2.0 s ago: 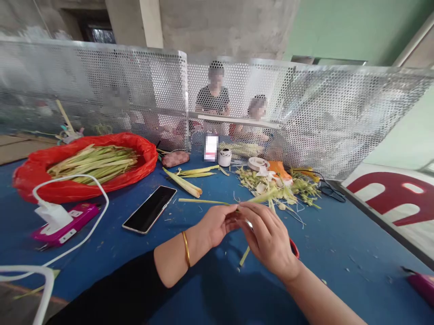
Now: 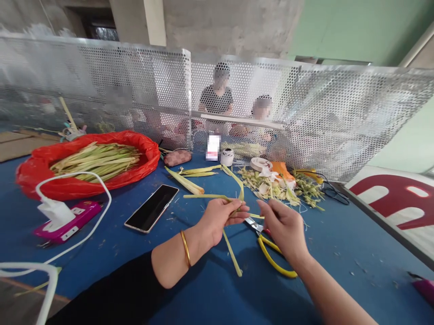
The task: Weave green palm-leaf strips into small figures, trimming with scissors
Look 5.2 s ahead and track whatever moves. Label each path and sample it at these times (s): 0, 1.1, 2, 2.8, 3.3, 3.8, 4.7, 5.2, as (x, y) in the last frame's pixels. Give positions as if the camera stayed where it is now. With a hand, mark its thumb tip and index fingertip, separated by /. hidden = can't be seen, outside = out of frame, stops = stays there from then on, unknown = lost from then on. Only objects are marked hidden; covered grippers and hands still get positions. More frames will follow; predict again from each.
woven green palm-leaf strips: (240, 206) (231, 201) (237, 206) (250, 212) (249, 217) (235, 206) (250, 217) (252, 213)
left hand: (243, 202)/(247, 205) (236, 194)/(239, 195) (244, 201)/(246, 203) (250, 207)/(254, 208) (252, 211)/(257, 215) (239, 199)/(244, 200) (258, 217)/(258, 219) (262, 220)/(263, 220)
right hand: (256, 205)/(261, 220) (240, 227)/(231, 225) (233, 234)/(229, 235) (253, 201)/(256, 212) (247, 210)/(253, 222) (255, 222)/(244, 218) (253, 208)/(255, 217) (254, 204)/(256, 214)

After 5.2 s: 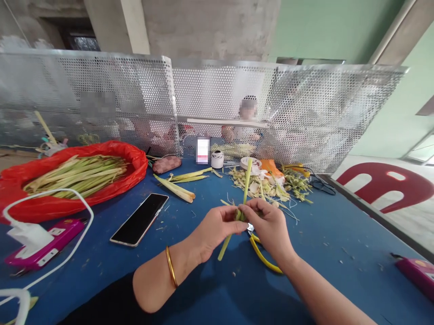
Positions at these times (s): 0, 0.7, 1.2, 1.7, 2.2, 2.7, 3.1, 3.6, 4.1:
woven green palm-leaf strips: (240, 215) (239, 211) (230, 205) (236, 211) (236, 209) (238, 208) (238, 209) (244, 219) (249, 224)
left hand: (249, 222)/(250, 221) (247, 219)/(247, 206) (232, 204)/(225, 199) (236, 212)/(234, 209) (237, 211)/(235, 208) (238, 211)/(236, 207) (239, 212)/(238, 209) (245, 221)/(247, 221) (252, 227)/(252, 229)
right hand: (241, 206)/(244, 215) (242, 202)/(246, 214) (255, 210)/(242, 207) (264, 196)/(259, 196) (249, 205)/(249, 217) (247, 210)/(249, 223) (244, 207)/(246, 219) (244, 207)/(244, 213) (249, 175)/(252, 185)

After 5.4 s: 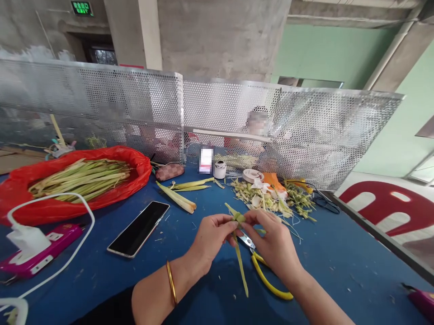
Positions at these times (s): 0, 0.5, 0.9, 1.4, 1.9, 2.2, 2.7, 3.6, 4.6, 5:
woven green palm-leaf strips: (239, 219) (238, 220) (238, 219) (237, 220) (237, 222) (243, 227) (250, 248) (245, 248) (240, 232) (231, 212)
left hand: (239, 223)/(241, 228) (240, 224)/(242, 227) (240, 226)/(242, 228) (240, 226)/(244, 227) (238, 228)/(245, 229) (243, 232)/(248, 242) (253, 246)/(255, 256) (254, 239)/(254, 260) (246, 232)/(249, 236) (237, 221)/(241, 214)
right hand: (245, 224)/(246, 224) (246, 224)/(243, 223) (247, 221)/(244, 225) (244, 223)/(245, 224) (244, 223)/(241, 224) (241, 224)/(241, 222) (251, 214)/(252, 222) (249, 214)/(254, 225) (254, 210)/(252, 215) (239, 232)/(238, 239)

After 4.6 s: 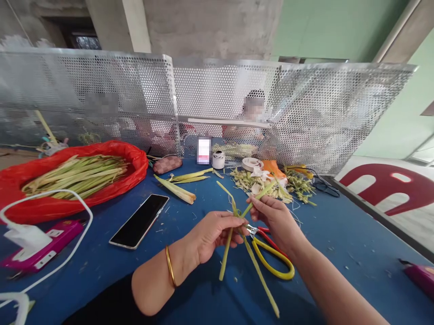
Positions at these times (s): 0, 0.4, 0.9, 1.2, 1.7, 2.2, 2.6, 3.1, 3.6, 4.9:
woven green palm-leaf strips: (239, 219) (229, 201) (228, 199) (226, 199) (224, 198) (226, 202) (226, 201) (226, 201) (241, 220) (246, 233)
left hand: (245, 219)/(248, 223) (234, 209)/(239, 202) (234, 204)/(238, 201) (233, 202)/(235, 199) (230, 202)/(233, 197) (237, 207)/(235, 205) (234, 204)/(234, 204) (232, 204)/(231, 201) (249, 224)/(249, 224) (250, 224)/(255, 237)
right hand: (252, 198)/(250, 203) (237, 220)/(237, 227) (233, 232)/(239, 239) (234, 241)/(238, 245) (236, 225)/(238, 230) (241, 218)/(240, 227) (243, 224)/(246, 233) (248, 221)/(249, 229) (245, 205)/(249, 217) (246, 210)/(245, 217)

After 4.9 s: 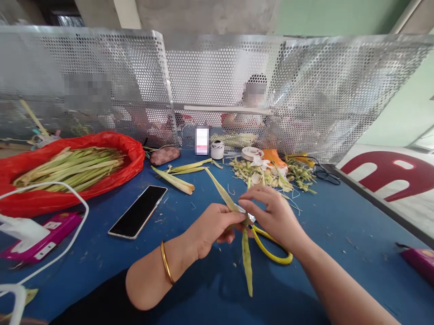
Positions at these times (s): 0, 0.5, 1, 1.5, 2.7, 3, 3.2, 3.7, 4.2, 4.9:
woven green palm-leaf strips: (244, 222) (244, 228) (250, 231) (248, 235) (227, 199) (224, 192) (224, 193) (238, 213) (241, 217) (242, 190)
left hand: (248, 213)/(253, 226) (257, 234)/(254, 249) (251, 223)/(261, 240) (252, 235)/(259, 255) (232, 193)/(234, 193) (219, 181)/(228, 187) (226, 190)/(229, 188) (249, 212)/(246, 217) (249, 217)/(248, 222) (230, 194)/(236, 186)
right hand: (244, 199)/(243, 206) (237, 207)/(242, 215) (240, 203)/(245, 212) (235, 208)/(239, 216) (231, 206)/(240, 218) (236, 202)/(240, 215) (235, 202)/(240, 216) (241, 198)/(239, 205) (241, 196)/(245, 205) (247, 193)/(248, 202)

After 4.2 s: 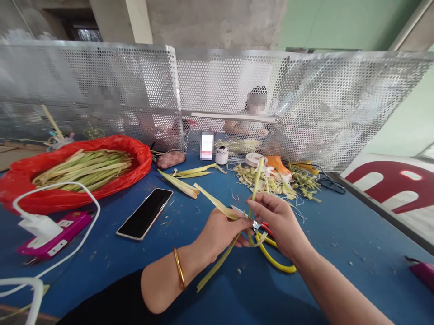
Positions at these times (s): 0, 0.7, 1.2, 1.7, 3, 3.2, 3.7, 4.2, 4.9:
woven green palm-leaf strips: (247, 221) (248, 195) (238, 206) (239, 212) (236, 223) (227, 209) (230, 212) stops
left hand: (256, 222)/(254, 227) (236, 198)/(242, 191) (246, 206)/(248, 202) (243, 204)/(243, 205) (245, 215)/(243, 219) (231, 198)/(233, 202) (234, 201)/(237, 206) (236, 200)/(237, 203) (228, 194)/(232, 196)
right hand: (248, 201)/(251, 210) (253, 198)/(254, 207) (249, 206)/(246, 213) (250, 206)/(250, 214) (239, 236)/(236, 241) (231, 240)/(227, 248) (223, 241)/(217, 242) (244, 204)/(248, 214) (239, 215)/(237, 212)

